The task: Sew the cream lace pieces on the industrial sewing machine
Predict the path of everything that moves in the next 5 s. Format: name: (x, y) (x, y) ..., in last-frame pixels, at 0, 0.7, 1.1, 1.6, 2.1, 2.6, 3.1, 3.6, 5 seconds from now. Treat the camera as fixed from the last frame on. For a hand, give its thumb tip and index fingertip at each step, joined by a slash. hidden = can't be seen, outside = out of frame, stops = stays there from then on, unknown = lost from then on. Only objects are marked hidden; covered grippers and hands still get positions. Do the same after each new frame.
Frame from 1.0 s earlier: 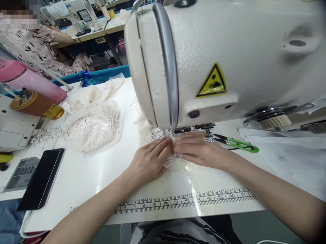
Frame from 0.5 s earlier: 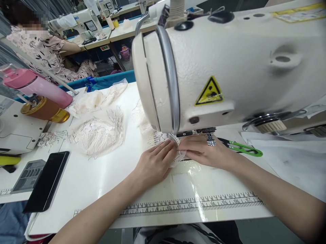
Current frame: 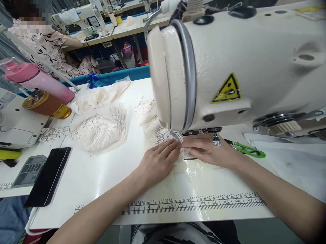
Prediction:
cream lace piece: (166, 140) (161, 136) (163, 134) (162, 133) (163, 133) (162, 135) (161, 136) (162, 137) (158, 133)
left hand: (173, 155)/(180, 150) (163, 152)/(171, 145) (164, 150)/(171, 144) (170, 151)/(176, 139) (173, 151)/(177, 139) (171, 151)/(178, 143) (165, 150)/(172, 141) (163, 148)/(169, 144) (164, 146)/(175, 138)
right hand: (188, 145)/(181, 144) (177, 148)/(173, 151) (182, 146)/(174, 147) (186, 144)/(177, 142) (187, 142)/(179, 136) (186, 140)/(179, 138) (179, 144)/(174, 143) (175, 148)/(174, 148) (180, 149)/(173, 151)

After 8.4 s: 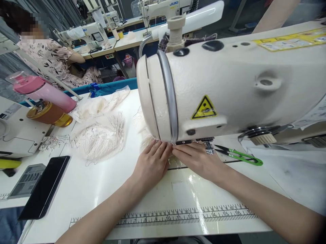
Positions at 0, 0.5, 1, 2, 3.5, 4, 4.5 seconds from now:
cream lace piece: (151, 139) (151, 136) (151, 133) (150, 136) (159, 124) (151, 128) (151, 128)
cream lace piece: hidden hidden hidden hidden hidden (93, 140) (147, 165)
left hand: (168, 155)/(172, 144) (169, 155)/(172, 143) (169, 154)/(171, 142) (166, 155)/(169, 143) (160, 116)/(161, 114) (103, 143)/(105, 135) (140, 167)/(144, 172)
right hand: (184, 149)/(175, 152) (184, 143)/(180, 146) (183, 142)/(171, 143) (175, 152)/(172, 142) (180, 141)/(180, 141) unknown

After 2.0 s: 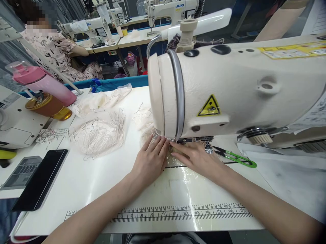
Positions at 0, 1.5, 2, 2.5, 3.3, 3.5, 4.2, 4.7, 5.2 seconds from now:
cream lace piece: (151, 134) (160, 123) (153, 126) (153, 126) hidden hidden hidden hidden hidden
cream lace piece: hidden hidden (94, 135) (147, 162) (162, 173) (163, 168) (162, 164) (163, 163) (162, 162)
left hand: (166, 154)/(169, 142) (162, 116)/(163, 113) (104, 139)/(106, 131) (140, 163)/(144, 169) (170, 160)/(174, 147) (170, 155)/(174, 143) stops
right hand: (174, 152)/(172, 142) (180, 141)/(180, 141) unknown

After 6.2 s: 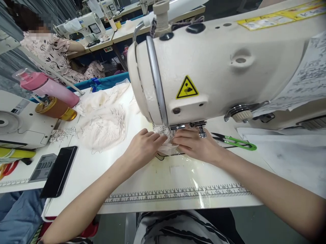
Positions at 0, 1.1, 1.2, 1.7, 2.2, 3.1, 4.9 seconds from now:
cream lace piece: (166, 142) (167, 141) (168, 140) (167, 138) (166, 137) (163, 133) (157, 130)
left hand: (156, 141)/(165, 140) (162, 145)/(172, 134) (163, 146)/(173, 134) (167, 145)/(173, 132) (162, 145)/(171, 136) (164, 144)/(168, 133) (163, 141)/(166, 142)
right hand: (179, 140)/(175, 143) (179, 140)/(174, 142) (180, 138)/(174, 141) (183, 135)/(177, 138) (180, 139)/(171, 138) (178, 140)/(171, 140) (180, 138)/(172, 136)

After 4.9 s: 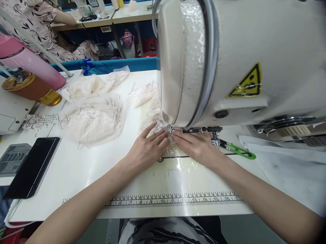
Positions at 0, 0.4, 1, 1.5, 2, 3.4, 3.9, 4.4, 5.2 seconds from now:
cream lace piece: (159, 129) (161, 127) (159, 132) (160, 130) (162, 136) (158, 129) (156, 124) (155, 121) (153, 120)
left hand: (165, 141)/(167, 143) (162, 143)/(168, 136) (165, 148)/(161, 154) (165, 153)/(172, 136) (162, 149)/(171, 134) (168, 148)/(175, 142) (163, 143)/(169, 139) (162, 144)/(169, 135) (168, 146)/(174, 134)
right hand: (183, 139)/(174, 136) (176, 142)/(173, 141) (171, 153)/(172, 153) (173, 153)/(171, 156) (173, 151)/(171, 155) (182, 141)/(181, 142) (177, 144)/(171, 145) (179, 142)/(172, 143) (181, 135)/(176, 133)

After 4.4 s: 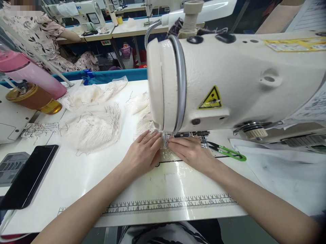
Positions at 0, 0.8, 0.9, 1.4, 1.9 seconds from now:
right hand: (174, 146)/(168, 147) (176, 140)/(172, 138) (179, 138)/(171, 137) (174, 143)/(170, 139) (174, 145)/(168, 139)

